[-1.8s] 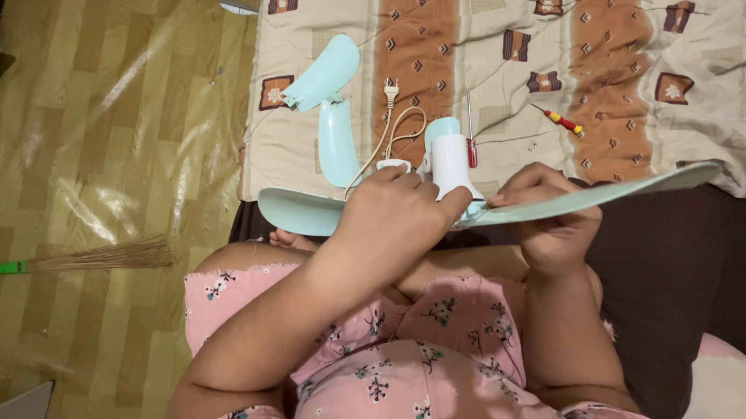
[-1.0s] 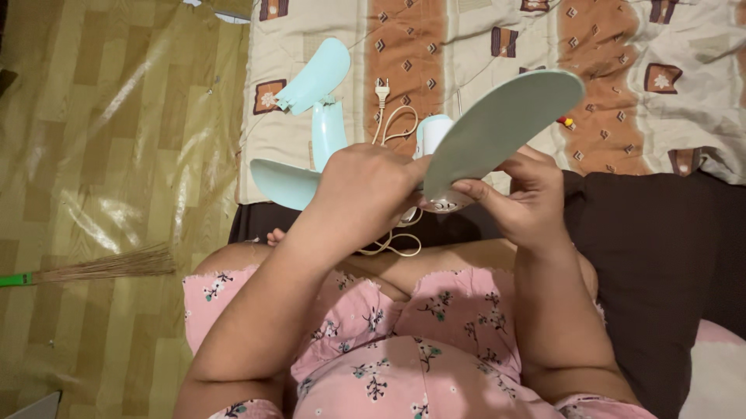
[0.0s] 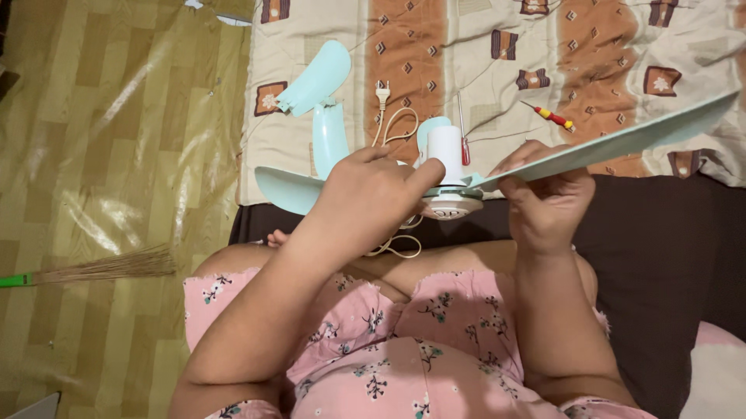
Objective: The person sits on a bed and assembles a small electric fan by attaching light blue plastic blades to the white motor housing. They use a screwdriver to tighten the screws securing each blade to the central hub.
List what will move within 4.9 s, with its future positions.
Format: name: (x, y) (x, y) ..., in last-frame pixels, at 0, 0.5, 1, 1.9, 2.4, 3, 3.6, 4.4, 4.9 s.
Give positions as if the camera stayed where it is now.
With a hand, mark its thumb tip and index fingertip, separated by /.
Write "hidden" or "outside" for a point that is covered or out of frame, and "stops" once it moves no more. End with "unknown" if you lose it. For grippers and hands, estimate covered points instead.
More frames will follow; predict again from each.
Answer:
white electric fan body with one light blue blade and cord: (446, 177) (445, 177) (444, 175) (444, 180) (447, 186) (447, 188) (440, 156) (429, 143) (428, 146)
light blue fan blade: (612, 142) (596, 161) (600, 282) (560, 287) (550, 275) (542, 281) (512, 123) (482, 141) (501, 131)
left hand: (427, 204)/(426, 174) (424, 201)/(429, 176) (422, 203)/(429, 189) (431, 209)/(437, 200) (440, 226)/(437, 217) (435, 226)/(432, 219) (423, 203)/(422, 186) (411, 197)/(417, 174) (405, 185)/(412, 169)
right hand: (504, 180)/(522, 172) (494, 191)/(507, 186) (526, 248)/(525, 230) (497, 253)/(495, 225) (495, 261)/(493, 230) (487, 259)/(492, 236) (469, 190)/(480, 168) (454, 199)/(459, 170) (450, 192)/(456, 177)

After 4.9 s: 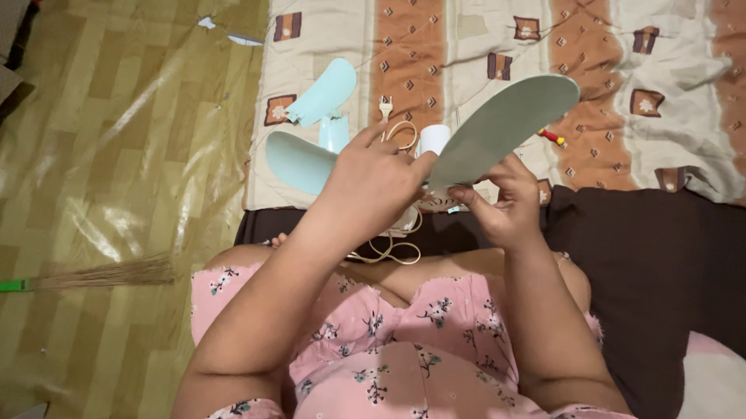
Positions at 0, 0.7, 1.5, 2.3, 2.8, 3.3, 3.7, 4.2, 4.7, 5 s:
white electric fan body with one light blue blade and cord: (434, 145) (438, 173) (413, 192) (409, 190) (387, 190) (386, 208) (386, 210) (404, 210) (405, 200) (401, 184)
light blue fan blade: (504, 128) (538, 125) (508, 244) (538, 253) (474, 157) (462, 163) stops
left hand: (412, 181)/(419, 165) (444, 291)/(417, 210) (384, 198)/(384, 175) (378, 190)/(394, 177) (349, 187)/(366, 180) (349, 197)/(367, 199) (351, 201)/(369, 199) (379, 216)/(392, 191) (366, 201)/(363, 176) (375, 222)/(360, 171)
right hand: (453, 190)/(459, 175) (465, 186)/(473, 172) (426, 218)/(438, 212) (452, 218)/(457, 214) (474, 187)/(488, 168) (459, 165)/(468, 144) (375, 257)/(393, 225) (393, 243)/(409, 245) (396, 221)/(414, 222) (390, 199)/(407, 200)

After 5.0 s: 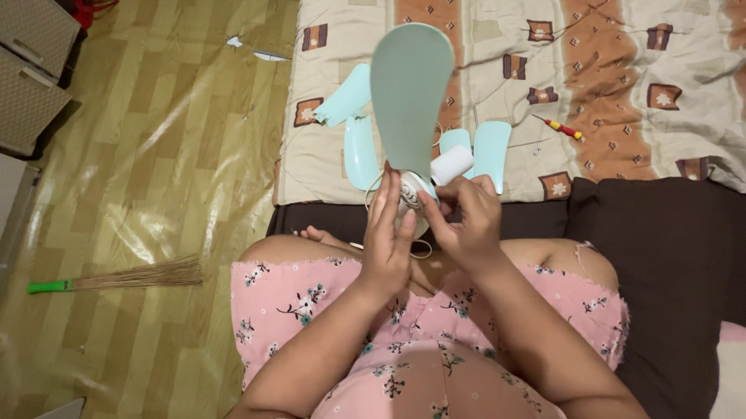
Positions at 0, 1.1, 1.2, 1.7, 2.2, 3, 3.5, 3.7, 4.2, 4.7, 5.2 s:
white electric fan body with one light blue blade and cord: (431, 182) (384, 189) (386, 191) (402, 216) (403, 216) (412, 218) (408, 214) (407, 215) (395, 202) (389, 196) (411, 206)
left hand: (409, 216)/(392, 171) (359, 188)/(359, 159) (362, 190)/(361, 158) (376, 203)/(381, 176) (378, 204)/(383, 189) (391, 209)/(388, 203) (389, 198)/(389, 185) (389, 198)/(395, 177) (373, 175)/(390, 168) (358, 171)/(375, 168) (382, 180)/(400, 181)
right hand: (421, 196)/(438, 196) (365, 262)/(367, 195) (374, 261)/(370, 200) (414, 177)/(402, 159) (413, 185)/(407, 172) (420, 187)/(416, 176) (417, 186)/(409, 174) (416, 183)/(410, 173) (394, 167)/(402, 145) (523, 129)/(526, 120) (527, 161)/(537, 158)

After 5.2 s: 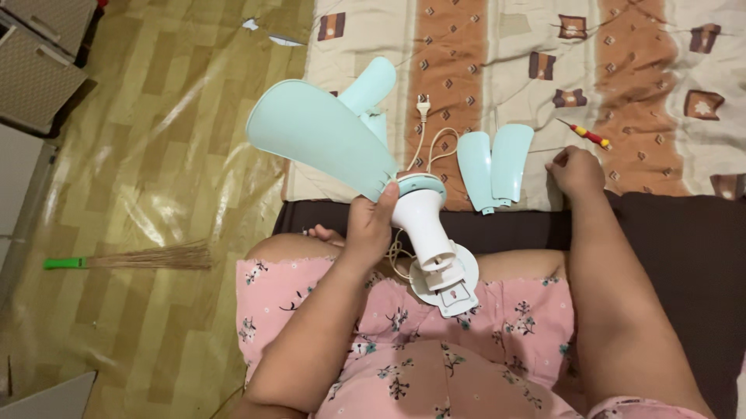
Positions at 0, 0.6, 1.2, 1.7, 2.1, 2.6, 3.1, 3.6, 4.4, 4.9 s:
white electric fan body with one light blue blade and cord: (420, 215) (390, 198) (430, 229) (434, 245) (438, 246) (442, 244) (427, 222) (408, 204) (355, 195) (372, 203)
light blue fan blade: (474, 170) (474, 170) (474, 170) (474, 170) (474, 170) (474, 170) (474, 170) (474, 170) (474, 170) (487, 151)
small metal screw: hidden hidden (500, 191) (431, 213) (430, 214) hidden hidden hidden hidden hidden
left hand: (391, 186)/(410, 186) (352, 170)/(376, 177) (395, 200)/(418, 209) (405, 211)/(429, 205) (411, 214)/(434, 202) (412, 213)/(430, 214) (392, 198)/(417, 205) (373, 183)/(397, 189) (314, 168)/(345, 170) (335, 174)/(365, 175)
right hand: (547, 165)/(558, 163) (564, 149)/(570, 150) (486, 199)/(486, 191) (439, 220)/(438, 211) (440, 223)/(438, 212) (453, 201)/(448, 176) (557, 115)/(556, 110) (575, 144)/(585, 133) (434, 201)/(426, 193) (500, 200)/(514, 196)

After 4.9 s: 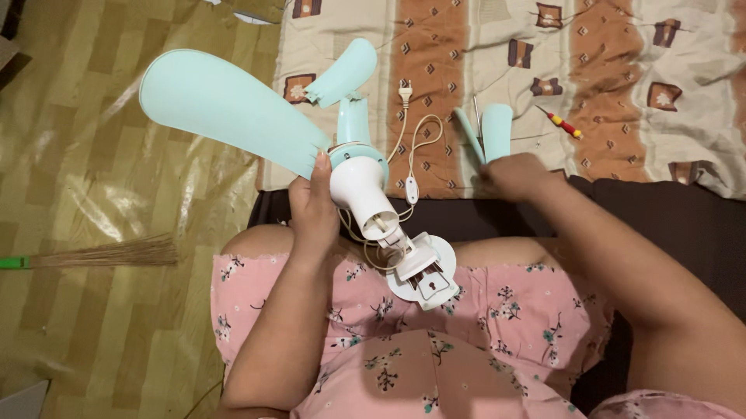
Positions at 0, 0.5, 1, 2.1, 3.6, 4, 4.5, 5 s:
white electric fan body with one light blue blade and cord: (358, 187) (374, 191) (400, 202) (425, 233) (416, 218) (403, 211) (404, 210) (409, 209)
light blue fan blade: (498, 130) (511, 110) (517, 123) stops
light blue fan blade: (470, 136) (470, 111) (478, 123) stops
long screwdriver with red handle: (478, 121) (480, 132) (492, 95) (469, 220) (446, 236) (432, 235) (455, 216) (455, 222)
left hand: (319, 157)/(350, 158) (336, 162)/(362, 165) (363, 182)/(388, 188) (393, 206)/(417, 187) (383, 196)/(404, 189) (368, 192)/(390, 167) (378, 191)/(385, 159) (383, 192)/(391, 162)
right hand: (479, 186)/(492, 182) (476, 153)/(490, 140) (529, 111)/(514, 110) (513, 216)/(526, 192) (495, 240)/(514, 224) (492, 251)/(490, 233) (476, 223)/(501, 220) (465, 230)/(482, 221)

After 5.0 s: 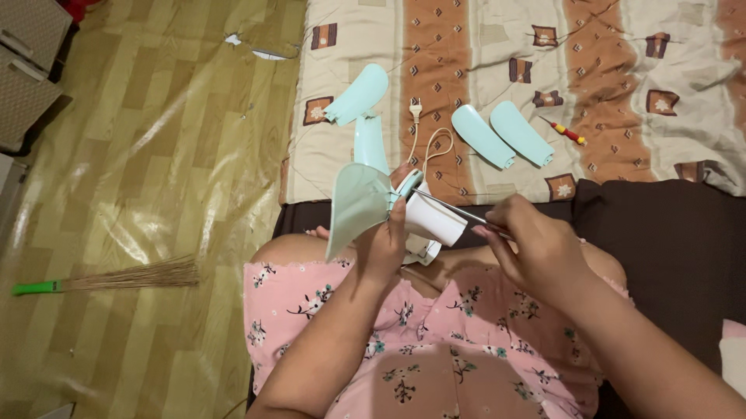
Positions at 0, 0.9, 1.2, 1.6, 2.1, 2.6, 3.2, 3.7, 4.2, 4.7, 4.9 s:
white electric fan body with one light blue blade and cord: (424, 214) (430, 212) (434, 215) (434, 216) (434, 217) (436, 217) (437, 215) (426, 209) (413, 192) (486, 230) (501, 234)
left hand: (400, 199)/(405, 172) (406, 199)/(411, 170) (410, 201)/(415, 171) (409, 199)/(417, 171) (411, 201)/(417, 174) (411, 200)/(413, 177) (420, 201)/(418, 172) (404, 191)/(411, 171) (379, 170)/(396, 152) (448, 182)/(479, 165) (461, 185)/(493, 164)
right hand: (479, 230)/(495, 220) (481, 222)/(477, 219) (482, 229)/(489, 218) (485, 204)/(483, 219) (507, 233)/(491, 205) (481, 233)/(487, 217) (476, 218)/(465, 231) (493, 215)/(492, 212) (569, 238)/(561, 233) (611, 266)/(593, 263) (652, 293)/(623, 291)

